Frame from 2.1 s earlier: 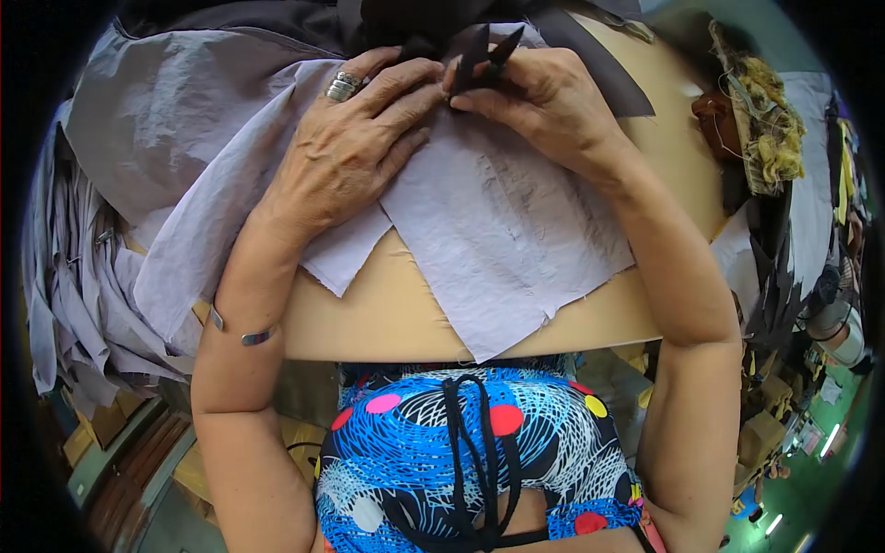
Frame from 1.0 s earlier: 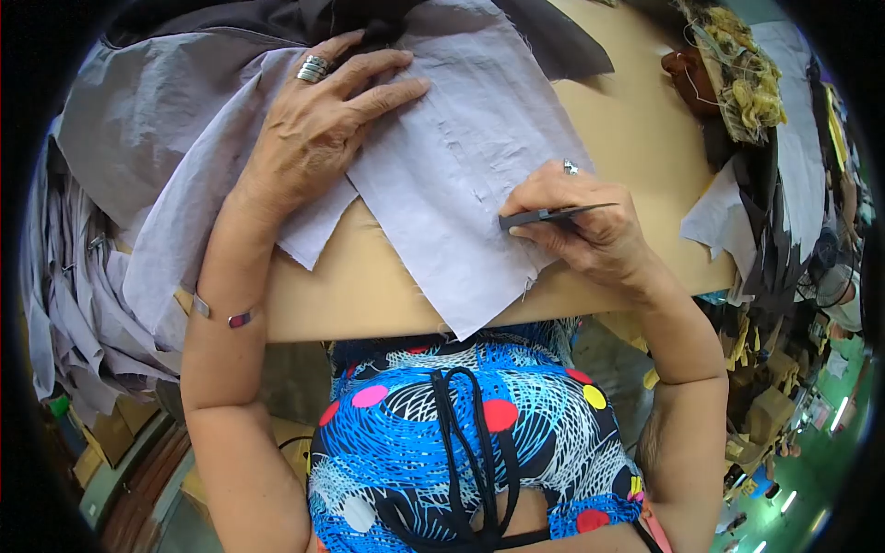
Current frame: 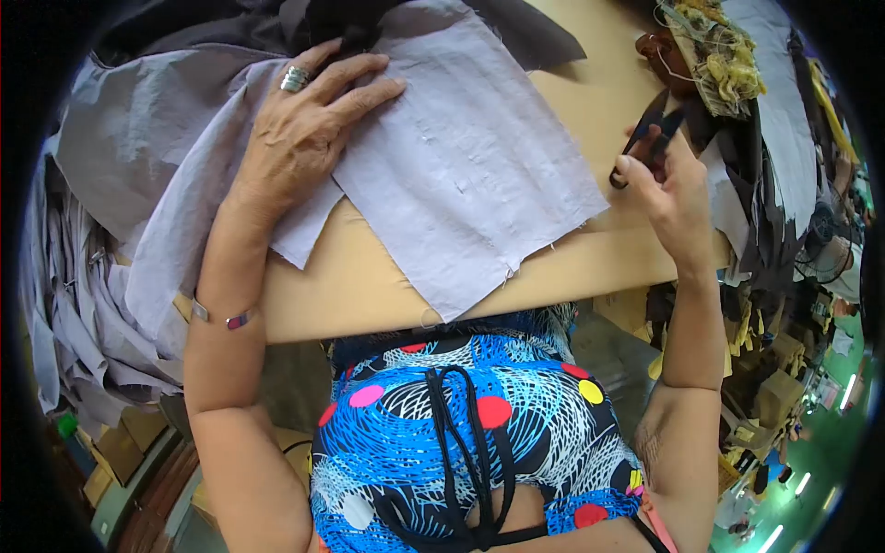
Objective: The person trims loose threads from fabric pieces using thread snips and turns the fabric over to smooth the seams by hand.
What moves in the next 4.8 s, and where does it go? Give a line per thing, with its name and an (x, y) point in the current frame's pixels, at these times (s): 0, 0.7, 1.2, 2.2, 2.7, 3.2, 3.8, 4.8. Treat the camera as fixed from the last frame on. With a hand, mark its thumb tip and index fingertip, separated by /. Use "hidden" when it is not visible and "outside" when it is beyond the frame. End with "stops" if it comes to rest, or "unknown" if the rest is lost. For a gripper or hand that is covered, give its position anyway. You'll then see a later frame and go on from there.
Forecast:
bundle of lavender and dark gray fabric pieces: (366, 100) (315, 60) (247, 84) (265, 92) (263, 96) (269, 89) (276, 87) (276, 91)
left hand: (362, 106)/(395, 83) (372, 204)/(386, 138) (237, 67)/(269, 53) (308, 108)/(318, 93) (341, 120)/(330, 78) (351, 99)/(331, 66) (359, 99)/(337, 69) (357, 114)/(350, 93)
right hand: (616, 161)/(620, 137) outside (397, 27)/(393, 49) (371, 101)/(346, 55) (384, 102)/(366, 80) (381, 86)/(366, 71) (378, 73)/(364, 73) (386, 81)/(374, 47)

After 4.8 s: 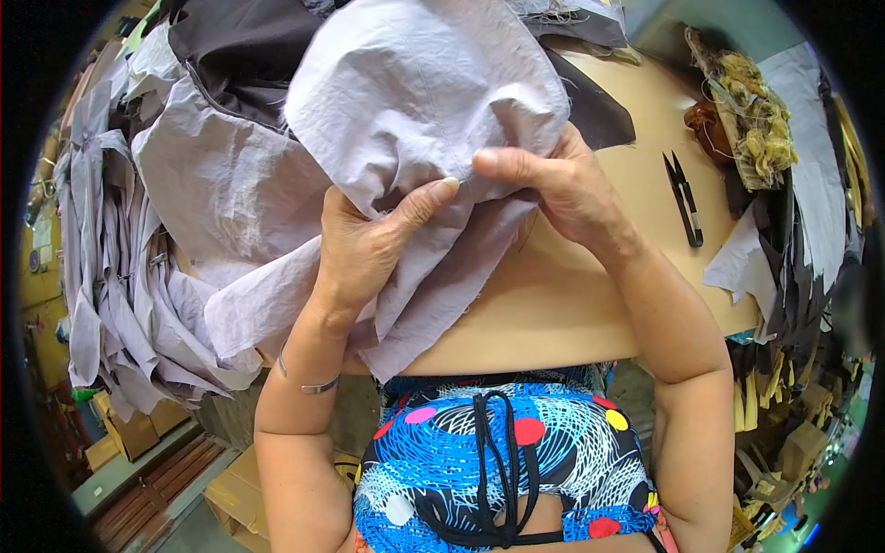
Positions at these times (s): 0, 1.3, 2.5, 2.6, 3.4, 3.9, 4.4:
bundle of lavender and dark gray fabric pieces: (373, 155) (379, 144) (387, 148) (388, 149) (372, 154) (339, 165) (301, 159)
left hand: (447, 188)/(439, 165) (448, 174)/(437, 147) (461, 197)/(431, 143) (459, 200)/(429, 146) (452, 172)/(436, 142) (541, 320)/(547, 294) (470, 375)/(496, 356)
right hand: (474, 164)/(459, 122) (482, 134)/(466, 114) (473, 140)/(465, 135) (473, 140)/(465, 135) (478, 141)/(466, 128) (499, 45)/(482, 40) (406, 43)/(350, 19)

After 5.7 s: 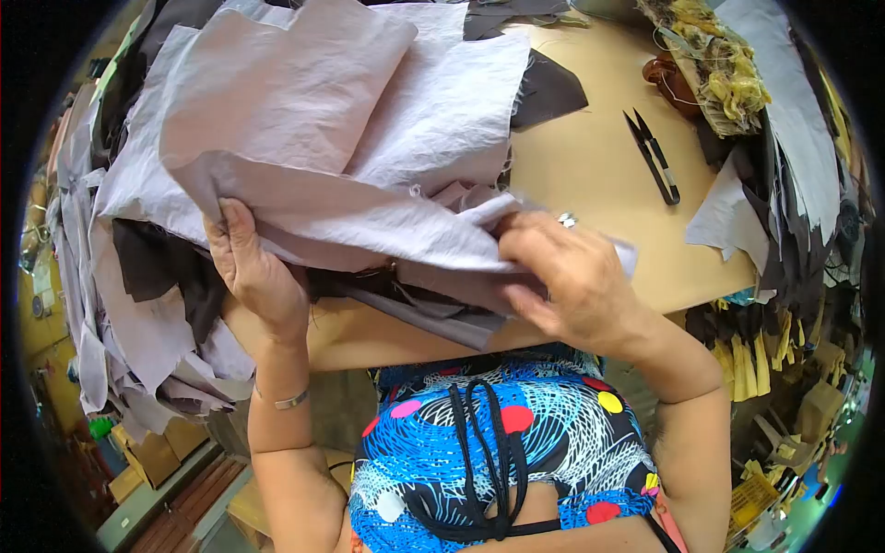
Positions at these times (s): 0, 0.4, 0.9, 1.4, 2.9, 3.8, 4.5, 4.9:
black thread snips: (653, 158) (653, 158) (653, 158) (653, 158) (653, 158) (639, 140) (387, 120) (450, 106)
bundle of lavender and dark gray fabric pieces: (353, 173) (328, 151) (293, 135) (303, 152) (339, 136) (329, 132) (297, 136) (289, 144)
left hand: (228, 205)/(229, 172) (249, 219)/(210, 202) (351, 192)/(352, 166) (330, 199)/(330, 170) (338, 124)/(354, 98) (348, 132)/(338, 126) (333, 152)/(347, 146) (321, 171)/(338, 143)
right hand: (507, 291)/(508, 254) (393, 189)/(398, 162) (319, 175)/(290, 181) (368, 115)/(334, 120) (464, 83)/(463, 84) (631, 160)/(643, 131) (401, 118)/(377, 101) (454, 118)/(432, 97)

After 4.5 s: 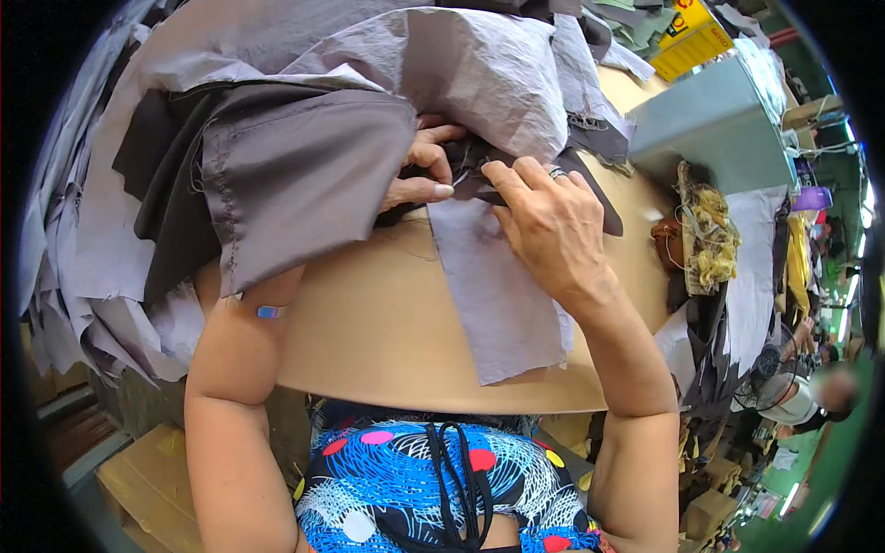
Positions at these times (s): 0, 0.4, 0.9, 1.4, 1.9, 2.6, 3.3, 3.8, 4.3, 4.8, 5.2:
black thread snips: (489, 194) (536, 208) (630, 268) stops
bundle of lavender and dark gray fabric pieces: (394, 152) (390, 157) (459, 204) (473, 199) (480, 209) (495, 224) (496, 229) stops
left hand: (425, 191)/(431, 190) (409, 202)/(437, 186) (473, 305)/(507, 280) (477, 268)/(507, 254) (515, 373)/(533, 357) (524, 362)/(531, 354) (529, 360)/(534, 356) stops
right hand: (503, 200)/(495, 175) (539, 221)/(536, 198) (550, 270)/(568, 256) (560, 277)/(565, 248) (594, 278)/(593, 254) (546, 367)/(558, 355) stops

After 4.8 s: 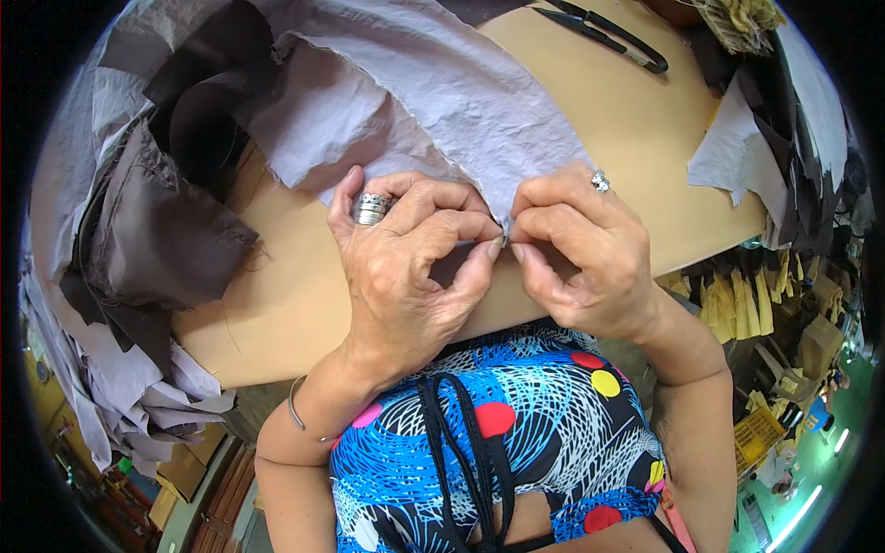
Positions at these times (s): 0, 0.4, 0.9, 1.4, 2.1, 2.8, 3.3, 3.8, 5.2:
left hand: (485, 243)/(484, 241) (485, 243)/(483, 240) (481, 239)/(479, 233) (477, 236)/(479, 231) (479, 243)/(474, 233) (471, 233)/(469, 226) (464, 213)/(457, 208) (458, 220)/(455, 215) (448, 274)/(471, 241)
right hand: (524, 243)/(526, 233) (521, 244)/(524, 231) (531, 232)/(537, 225) (528, 227)/(533, 220) (526, 222)/(521, 214) (500, 212)/(507, 200) (512, 207)/(510, 202) (475, 200)/(498, 192) (528, 155)/(522, 76)

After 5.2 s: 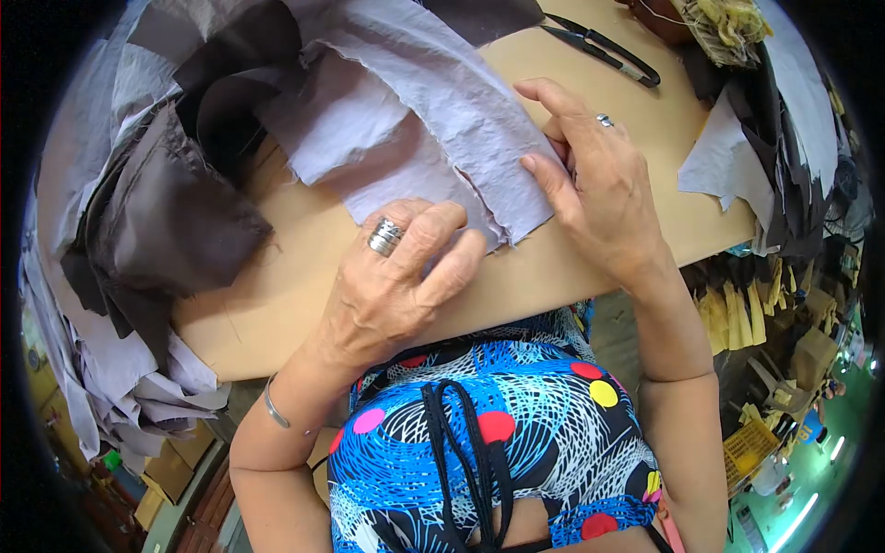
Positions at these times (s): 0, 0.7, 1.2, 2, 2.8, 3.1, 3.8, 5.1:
black thread snips: (602, 50) (602, 50) (602, 50) (602, 50) (602, 50) (602, 50) (602, 50) (550, 224)
bundle of lavender and dark gray fabric pieces: (311, 118) (321, 112) (329, 113) (333, 114) (329, 119) (328, 122) (326, 115) (317, 138)
left hand: (453, 268)/(477, 236) (453, 261)/(490, 223) (456, 254)/(493, 224) (450, 257)/(493, 221) (450, 265)/(508, 232) (457, 262)/(501, 212) (455, 258)/(491, 206) (525, 310)/(552, 256)
right hand: (529, 160)/(528, 87) (546, 153)/(539, 56) (547, 152)/(551, 57) (544, 136)/(549, 62) (545, 137)/(541, 73) (545, 136)/(539, 74) (537, 107)/(510, 13) (582, 242)/(564, 206)

